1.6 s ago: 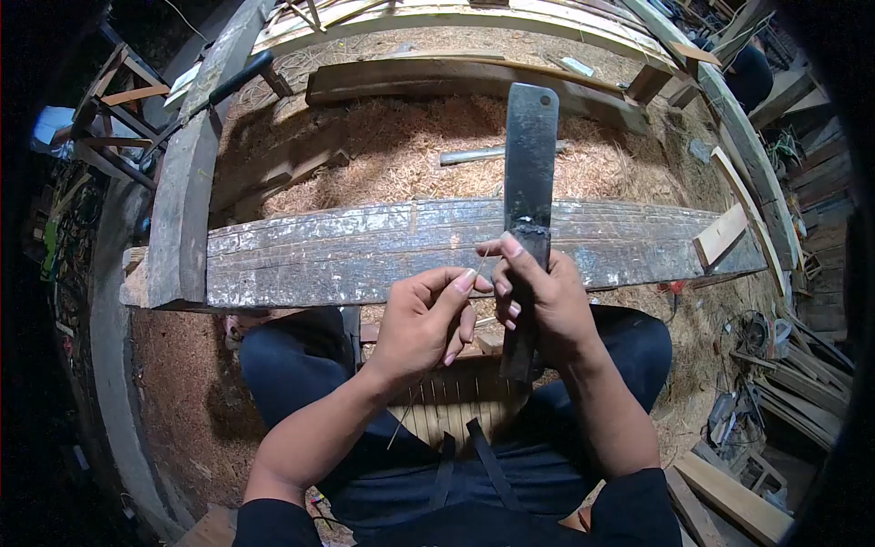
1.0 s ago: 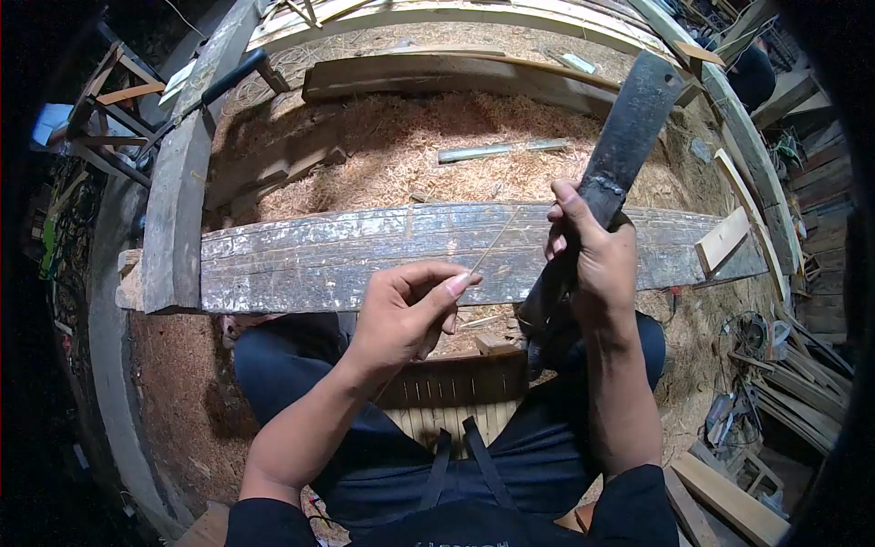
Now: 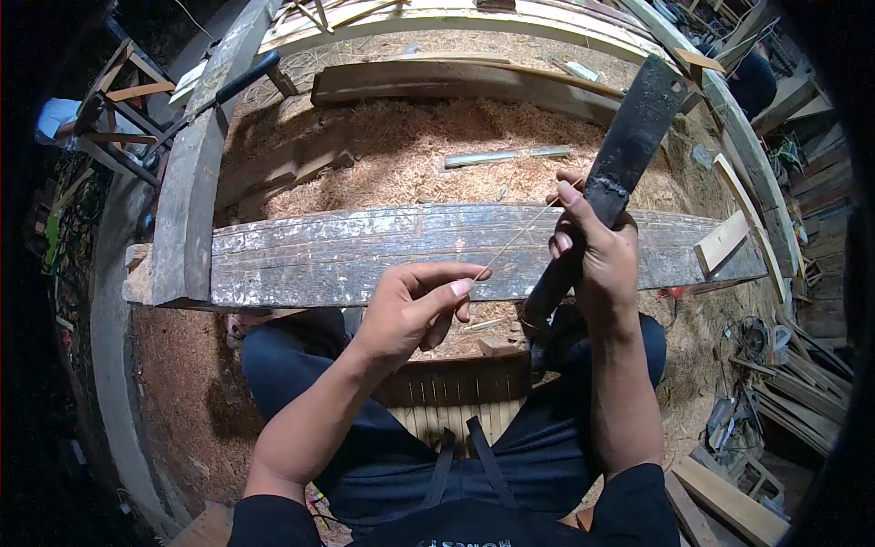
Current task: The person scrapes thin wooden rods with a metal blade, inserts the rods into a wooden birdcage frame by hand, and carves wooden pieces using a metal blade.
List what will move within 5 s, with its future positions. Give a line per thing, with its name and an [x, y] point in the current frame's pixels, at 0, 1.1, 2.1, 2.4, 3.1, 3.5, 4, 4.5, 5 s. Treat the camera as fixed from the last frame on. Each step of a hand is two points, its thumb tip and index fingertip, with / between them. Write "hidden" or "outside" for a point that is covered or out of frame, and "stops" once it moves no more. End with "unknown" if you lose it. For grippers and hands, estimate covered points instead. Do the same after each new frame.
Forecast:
metal cleaver with dark handle: [608, 189] [449, 262] [460, 255] [448, 270] [449, 273] [476, 251] [609, 209] [626, 205] [602, 189]
thin wooden rod: [520, 234] [470, 230] [478, 227] [465, 242] [465, 240] [470, 225] [495, 238] [398, 208] [455, 178]
left hand: [466, 284]/[480, 274] [436, 271]/[446, 268] [438, 277]/[449, 266] [435, 278]/[442, 279] [432, 274]/[444, 266] [437, 273]/[447, 276] [450, 275]/[466, 265] [348, 184]/[354, 195] [377, 175]/[385, 156]
right hand: [568, 189]/[556, 181] [469, 301]/[484, 273] [478, 291]/[498, 272] [470, 307]/[488, 286] [469, 311]/[487, 287] [487, 286]/[507, 267] [588, 203]/[561, 214] [595, 184]/[587, 182] [568, 173]/[562, 166]

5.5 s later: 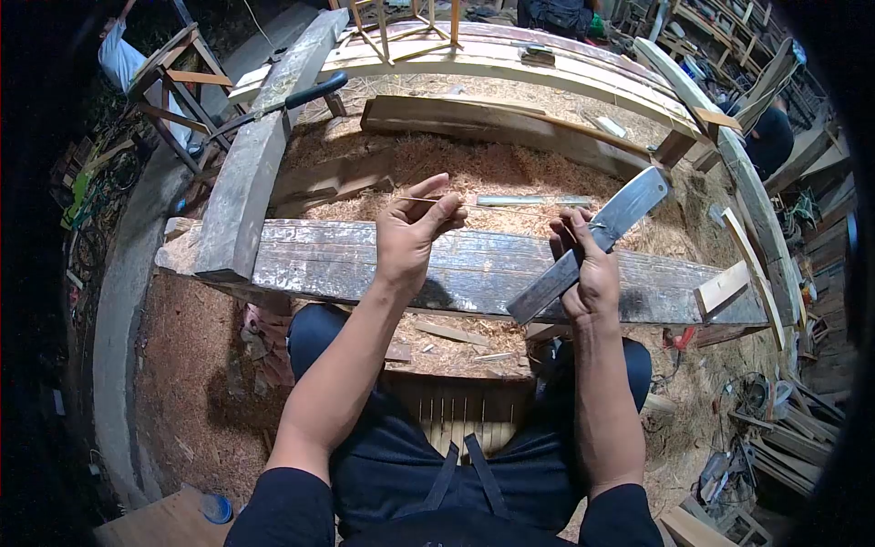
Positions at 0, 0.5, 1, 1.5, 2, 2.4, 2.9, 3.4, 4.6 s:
metal cleaver with dark handle: [604, 230] [596, 233] [595, 238] [595, 238] [583, 230] [594, 233] [588, 221] [496, 256] [505, 245]
thin wooden rod: [499, 208] [490, 207] [407, 175] [462, 223] [512, 267] [532, 252] [524, 234] [509, 221] [511, 210]
left hand: [448, 199]/[446, 178] [449, 198]/[444, 176] [418, 184]/[417, 164] [464, 214]/[471, 203] [511, 266]/[516, 260] [507, 270]/[514, 268] [495, 261]/[498, 253] [477, 256]/[481, 259] [473, 254]/[479, 262]
right hand: [579, 216]/[576, 208] [570, 220]/[566, 215] [574, 223]/[562, 232] [574, 226]/[562, 233] [546, 230]/[544, 235] [559, 225]/[555, 229] [599, 218]/[563, 213] [500, 281]/[524, 276] [504, 264]/[529, 270]

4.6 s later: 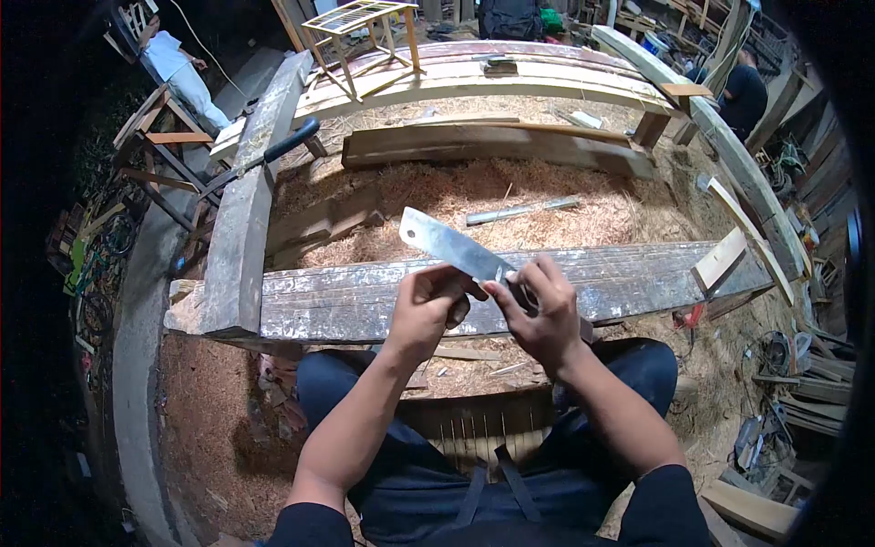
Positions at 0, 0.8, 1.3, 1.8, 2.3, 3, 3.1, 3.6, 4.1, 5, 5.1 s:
metal cleaver with dark handle: [489, 268] [466, 275] [464, 284] [473, 277] [473, 278] [473, 276] [482, 265] [483, 266] [487, 263] [472, 278] [477, 276]
right hand: [491, 287]/[516, 288] [465, 295]/[498, 273] [454, 305]/[502, 290] [458, 301]/[509, 288] [457, 303]/[508, 290] [458, 300]/[510, 287] [466, 286]/[516, 279] [466, 288]/[514, 284] [466, 283]/[515, 276] [455, 304]/[510, 291] [458, 301]/[510, 287]

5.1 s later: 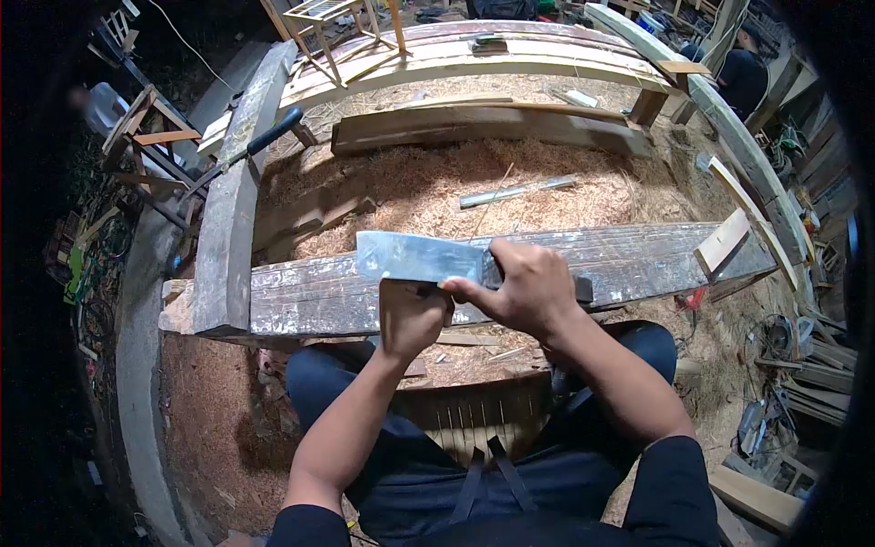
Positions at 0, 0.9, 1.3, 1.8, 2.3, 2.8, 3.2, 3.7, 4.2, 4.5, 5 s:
metal cleaver with dark handle: [465, 263] [459, 258] [469, 253] [468, 254] [478, 245] [566, 185] [550, 192] [554, 186] [468, 253] [462, 262] [457, 273]
thin wooden rod: [480, 223] [477, 220] [474, 214] [479, 223] [484, 214] [490, 238] [501, 244] [487, 252] [451, 262] [460, 253] [457, 261]
left hand: [449, 278]/[450, 286] [451, 275]/[454, 298] [456, 281]/[465, 293] [457, 280]/[465, 296] [459, 277]/[467, 294] [464, 276]/[479, 268] [477, 279]/[488, 278] [457, 291]/[469, 279] [438, 272]/[436, 268] [447, 283]/[449, 273] [441, 284]/[442, 289]
right hand: [444, 291]/[502, 274] [442, 282]/[498, 267] [448, 276]/[503, 271] [447, 281]/[505, 269] [460, 264]/[516, 261] [547, 190]/[538, 220] [519, 211]/[523, 227] [530, 197]/[536, 211] [480, 276]/[491, 252] [479, 287]/[488, 266] [474, 295]/[483, 278]

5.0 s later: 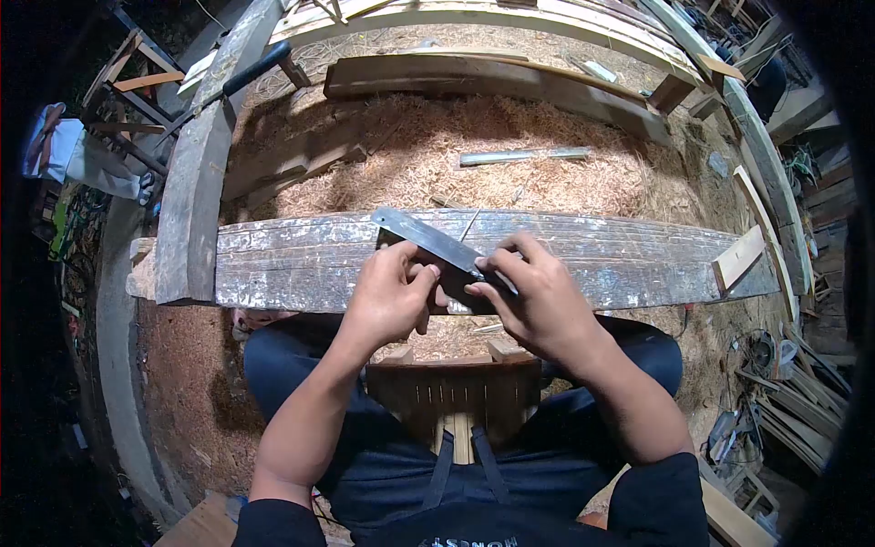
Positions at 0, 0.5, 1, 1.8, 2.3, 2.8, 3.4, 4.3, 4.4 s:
metal cleaver with dark handle: [462, 257] [480, 246] [486, 245] [477, 261] [490, 256] [497, 246] [489, 253] [476, 270] [493, 254]
thin wooden rod: [461, 239] [448, 259] [447, 260] [444, 269] [448, 263] [449, 265] [445, 267] [440, 276] [445, 266]
left hand: [439, 266]/[439, 270] [442, 263]/[442, 272] [448, 270]/[445, 274] [442, 271]/[440, 276] [439, 274]/[439, 283] [440, 279]/[438, 288] [431, 287]/[430, 294] [435, 281]/[440, 292] [433, 278]/[437, 289]
right hand: [480, 288]/[492, 267] [498, 272]/[507, 255] [499, 275]/[511, 257] [494, 292]/[505, 274] [502, 283]/[513, 266] [506, 275]/[522, 263] [501, 281]/[515, 265] [494, 301]/[509, 286] [501, 287]/[516, 274]

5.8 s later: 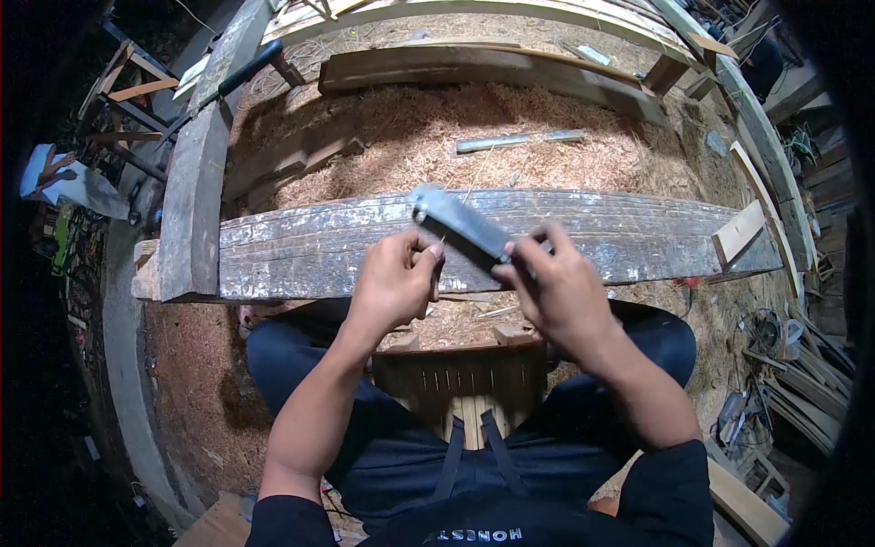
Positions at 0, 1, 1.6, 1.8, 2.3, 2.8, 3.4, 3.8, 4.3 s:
metal cleaver with dark handle: [492, 238] [483, 254] [505, 231] [499, 239] [493, 243] [485, 257] [502, 230] [492, 247] [472, 251]
thin wooden rod: [443, 241] [437, 248] [440, 240] [439, 241] [438, 242] [435, 248] [439, 240] [435, 248] [433, 259]
left hand: [437, 251]/[434, 264] [431, 246]/[434, 264] [431, 245]/[436, 266] [432, 242]/[437, 261] [432, 248]/[435, 269] [430, 246]/[435, 268] [431, 246]/[434, 267] [432, 252]/[435, 273] [434, 266]/[435, 285]
right hand: [503, 271]/[520, 255] [501, 278]/[515, 263] [515, 260]/[531, 249] [508, 270]/[524, 257] [506, 272]/[523, 257] [501, 284]/[516, 266] [513, 263]/[528, 246] [506, 275]/[522, 262] [490, 281]/[502, 264]

